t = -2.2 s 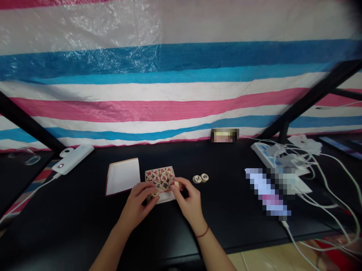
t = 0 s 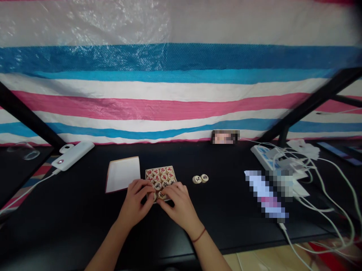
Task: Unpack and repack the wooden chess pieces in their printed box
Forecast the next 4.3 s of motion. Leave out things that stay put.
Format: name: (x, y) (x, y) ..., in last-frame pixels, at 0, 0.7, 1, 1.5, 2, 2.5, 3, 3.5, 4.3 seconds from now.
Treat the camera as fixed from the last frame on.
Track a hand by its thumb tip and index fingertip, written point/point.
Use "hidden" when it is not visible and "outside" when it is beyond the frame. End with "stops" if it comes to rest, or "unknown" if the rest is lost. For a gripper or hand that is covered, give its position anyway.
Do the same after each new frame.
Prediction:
round wooden chess piece, black character: (197, 179) (197, 179) (197, 179) (197, 179) (196, 181) (189, 186) (175, 194) (171, 193) (176, 194)
left hand: (151, 192)/(155, 192) (153, 193)/(156, 194) (150, 193)/(156, 194) (154, 197)/(163, 190) (162, 195)/(165, 192) (163, 195)/(166, 192) (162, 197)/(163, 189) (163, 202)/(164, 190) (166, 205)/(168, 191)
right hand: (160, 200)/(161, 198) (164, 198)/(162, 198) (167, 198)/(163, 200) (179, 189)/(174, 188) (198, 183)/(193, 178) (189, 187)/(187, 182) (175, 195)/(173, 189) (170, 195)/(169, 190) (174, 195)/(174, 192)

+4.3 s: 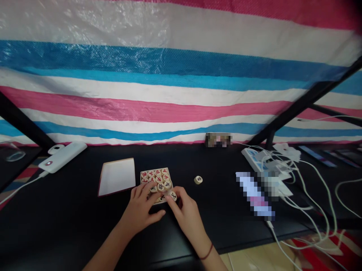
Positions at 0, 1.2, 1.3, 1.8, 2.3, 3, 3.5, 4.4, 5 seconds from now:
round wooden chess piece, black character: (171, 196) (162, 194) stops
round wooden chess piece, black character: (198, 180) (198, 180) (198, 180) (197, 183) (182, 190) (173, 195) (173, 193) (171, 192) (169, 192)
left hand: (161, 207)/(163, 193) (159, 204)/(165, 191) (161, 205)/(167, 192) (162, 205)/(167, 193) (162, 189)/(167, 181) (162, 196)/(167, 191) (167, 198)/(170, 193) (165, 196)/(168, 194) (162, 202)/(163, 184)
right hand: (169, 197)/(169, 194) (178, 188)/(176, 185) (189, 180)/(189, 174) (197, 183)/(194, 175) (180, 193)/(180, 187) (170, 196)/(167, 194) (171, 196)/(169, 191) (170, 197)/(164, 190) (171, 201)/(170, 192)

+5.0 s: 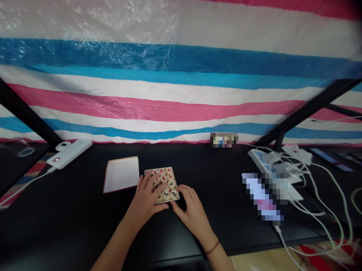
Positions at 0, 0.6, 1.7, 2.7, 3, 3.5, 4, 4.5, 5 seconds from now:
printed box lid with white inside: (122, 174) (122, 176) (159, 175) (161, 181) (160, 171) stops
left hand: (165, 201)/(168, 184) (135, 188)/(135, 185) (144, 167)/(142, 162) (147, 178)/(146, 169) (145, 169)/(146, 162) (134, 166)/(135, 166) (135, 168)/(134, 177) (136, 169)/(134, 178) (138, 170)/(135, 178)
right hand: (175, 200)/(175, 191) (178, 193)/(179, 184) (169, 165)/(168, 157) (165, 195)/(169, 164) (164, 179)/(167, 160) (181, 161)/(179, 163) (181, 166)/(180, 173) stops

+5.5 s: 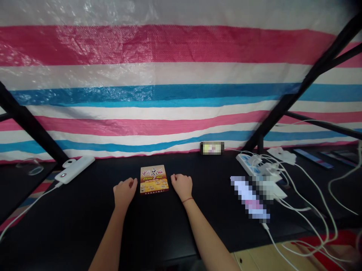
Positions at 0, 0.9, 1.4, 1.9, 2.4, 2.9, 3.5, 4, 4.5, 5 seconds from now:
printed box lid with white inside: (154, 179) (154, 179) (156, 180) (155, 179) (132, 172) (129, 176) (117, 181) (110, 183) stops
box tray of chess pieces: hidden hidden hidden (161, 186) (157, 182) (157, 181) (157, 182) (157, 182) (157, 181) (153, 181)
left hand: (135, 180)/(133, 188) (141, 180)/(139, 171) (149, 187)/(150, 178) (158, 194)/(151, 174) (131, 176)/(112, 171) (133, 181)/(131, 170) (131, 182)/(131, 177) (132, 178)/(132, 172) (147, 181)/(147, 173) (128, 183)/(125, 174)
right hand: (174, 175)/(174, 180) (169, 178)/(169, 180) (168, 179)/(167, 182) (168, 179)/(165, 176) (169, 179)/(166, 176) (171, 179)/(168, 177) (171, 179)/(167, 178) (170, 180)/(167, 177) (170, 180)/(166, 177) (168, 182)/(165, 177)

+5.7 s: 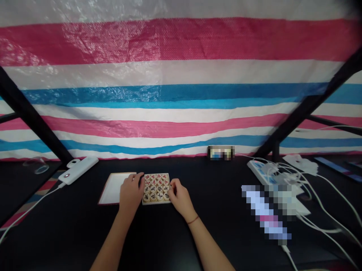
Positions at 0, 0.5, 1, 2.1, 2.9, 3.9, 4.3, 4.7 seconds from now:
round wooden chess piece, red character: hidden (149, 178) (150, 177) (177, 179) stops
left hand: (142, 179)/(142, 174) (149, 177)/(146, 178) (152, 177)/(152, 177) (145, 181)/(151, 175) (145, 182)/(151, 180) (146, 182)/(151, 184) (148, 182)/(149, 184) (145, 183)/(149, 185)
right hand: (172, 190)/(170, 188) (173, 191)/(171, 189) (175, 187)/(173, 186) (174, 185)/(172, 181) (171, 187)/(170, 190) stops

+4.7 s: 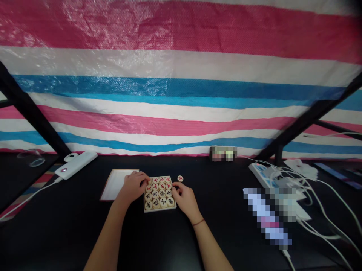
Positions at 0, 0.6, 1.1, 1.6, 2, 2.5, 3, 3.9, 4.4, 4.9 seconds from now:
round wooden chess piece, red character: (148, 181) (149, 181) (149, 180) (169, 188) (190, 176) (181, 177) stops
left hand: (145, 181)/(149, 183) (147, 180)/(150, 182) (149, 177)/(150, 180) (166, 183)/(170, 186) (153, 176)/(156, 174) (147, 176)/(150, 174) (146, 177)/(147, 180) (146, 177)/(147, 178) (155, 179)/(153, 182) (156, 179)/(158, 178)
right hand: (173, 188)/(170, 187) (173, 188)/(170, 188) (173, 188)/(170, 188) (166, 192)/(165, 182) (190, 178)/(191, 173) (181, 180)/(180, 178) (180, 180)/(179, 177) (179, 180)/(179, 176) (173, 184)/(171, 183) (171, 184)/(170, 185)

